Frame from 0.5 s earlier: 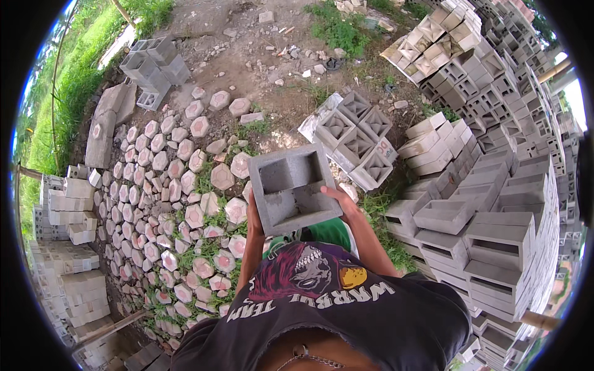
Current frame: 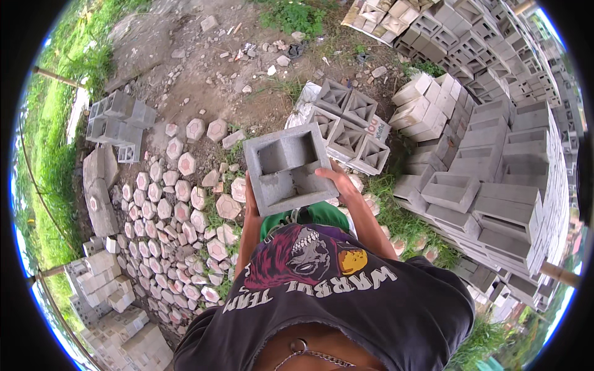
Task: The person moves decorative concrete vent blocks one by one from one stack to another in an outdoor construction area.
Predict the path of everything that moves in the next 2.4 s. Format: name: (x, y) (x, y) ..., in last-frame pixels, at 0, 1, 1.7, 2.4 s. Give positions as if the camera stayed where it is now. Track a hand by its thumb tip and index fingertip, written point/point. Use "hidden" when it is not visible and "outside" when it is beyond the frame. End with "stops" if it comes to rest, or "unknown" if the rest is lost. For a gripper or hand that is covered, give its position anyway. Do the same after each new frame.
square gray concrete vent block with four compartments: (290, 169) (306, 104) (319, 99) (333, 99)
left hand: (245, 174)/(263, 166) (296, 92)/(297, 104) (307, 93)/(303, 98) (324, 92)/(319, 91)
right hand: (319, 171)/(320, 157) (318, 112)/(332, 122) (329, 101)/(337, 109) (345, 101)/(346, 109)

